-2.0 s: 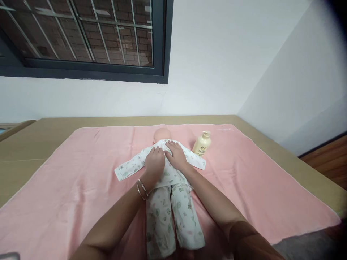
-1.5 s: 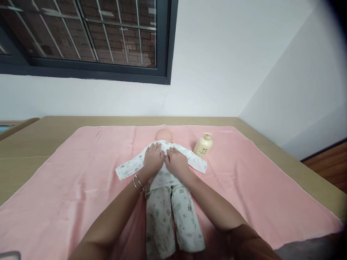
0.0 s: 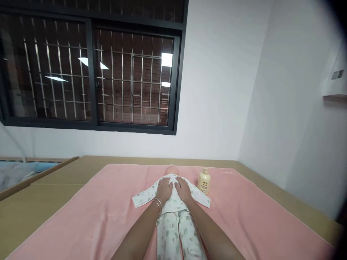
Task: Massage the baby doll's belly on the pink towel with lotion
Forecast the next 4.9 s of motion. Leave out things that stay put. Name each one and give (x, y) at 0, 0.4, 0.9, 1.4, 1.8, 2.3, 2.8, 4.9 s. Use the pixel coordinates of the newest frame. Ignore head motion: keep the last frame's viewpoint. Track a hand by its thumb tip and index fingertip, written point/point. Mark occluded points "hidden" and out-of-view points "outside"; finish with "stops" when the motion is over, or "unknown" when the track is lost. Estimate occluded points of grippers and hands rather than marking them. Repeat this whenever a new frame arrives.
baby doll in white patterned pajamas: (174, 204) (175, 204) (176, 201) (176, 199) (177, 198) (177, 200) (172, 188) (172, 188)
left hand: (171, 182)/(171, 178) (170, 182)/(171, 179) (171, 175)/(173, 176) (166, 174)/(170, 174) (166, 174)/(170, 175) (170, 176)/(171, 176) (185, 160)/(190, 161) (174, 168)/(179, 169)
right hand: (177, 182)/(175, 178) (177, 183)/(175, 178) (177, 181)/(173, 175) (177, 182)/(175, 175) (176, 182)/(175, 173) (172, 187)/(171, 178) (204, 167)/(207, 158) (175, 206)/(176, 175)

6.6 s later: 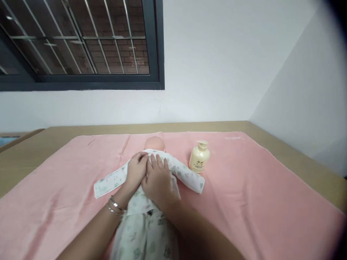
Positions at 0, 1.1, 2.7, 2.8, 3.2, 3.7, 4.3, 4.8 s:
baby doll in white patterned pajamas: (146, 199) (153, 201) (152, 204) (149, 201) (151, 193) (154, 196) (154, 197) (156, 194)
right hand: (145, 175)/(147, 157) (147, 176)/(147, 163) (144, 178)/(145, 168) (142, 178)/(142, 170) (140, 173)/(133, 165) (149, 169)/(147, 158) (152, 166)/(151, 157) (155, 165)/(156, 156)

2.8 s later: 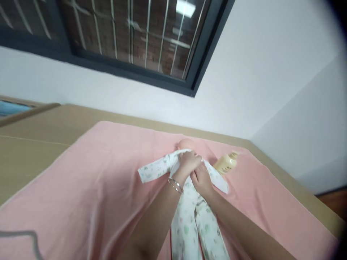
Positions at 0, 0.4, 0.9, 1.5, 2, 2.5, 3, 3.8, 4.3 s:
right hand: (191, 169)/(187, 163) (190, 164)/(181, 157) (193, 162)/(189, 153) (196, 161)/(193, 153) stops

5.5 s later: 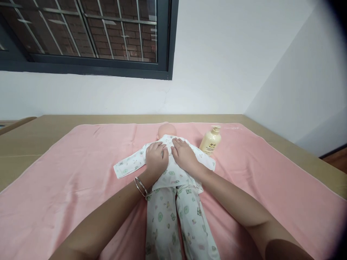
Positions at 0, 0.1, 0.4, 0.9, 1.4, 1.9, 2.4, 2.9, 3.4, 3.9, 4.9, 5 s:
left hand: (165, 148)/(167, 146) (165, 148)/(166, 144) (166, 147)/(165, 141) (166, 148)/(165, 139) (167, 149)/(168, 148) (166, 148)/(168, 141) (166, 149)/(166, 142) (166, 149)/(167, 142) (166, 148)/(163, 140) (166, 148)/(167, 141) (167, 149)/(169, 143) (167, 148)/(166, 141)
right hand: (173, 147)/(172, 140) (171, 152)/(171, 143) (171, 151)/(170, 142) (171, 151)/(172, 141) (172, 145)/(173, 137) (171, 154)/(170, 149) (173, 145)/(172, 137) (171, 151)/(171, 144) (172, 146)/(174, 138) (173, 146)/(173, 138) (173, 145)/(173, 137) (173, 148)/(172, 140)

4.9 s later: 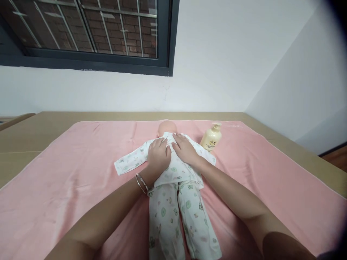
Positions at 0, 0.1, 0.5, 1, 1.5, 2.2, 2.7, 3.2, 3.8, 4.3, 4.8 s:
right hand: (173, 143)/(173, 134) (173, 145)/(172, 138) (173, 145)/(171, 139) (172, 145)/(172, 135) (172, 145)/(172, 136) (172, 144)/(172, 135) (172, 148)/(172, 140) (173, 143)/(174, 135) (171, 151)/(172, 142) (173, 145)/(173, 137) (173, 146)/(173, 136)

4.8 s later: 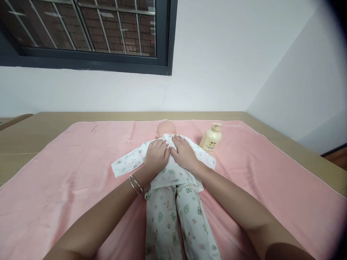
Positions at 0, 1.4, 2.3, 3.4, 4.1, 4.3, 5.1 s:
left hand: (168, 148)/(170, 146) (163, 148)/(164, 140) (163, 149)/(164, 141) (193, 144)/(194, 139) (192, 122)/(204, 126) (185, 129)/(197, 133) (159, 125)/(175, 123)
right hand: (172, 147)/(172, 137) (171, 147)/(173, 138) (171, 152)/(169, 141) (213, 145)/(205, 132) (216, 130)/(212, 127) (210, 119)/(211, 128) (189, 130)/(189, 114)

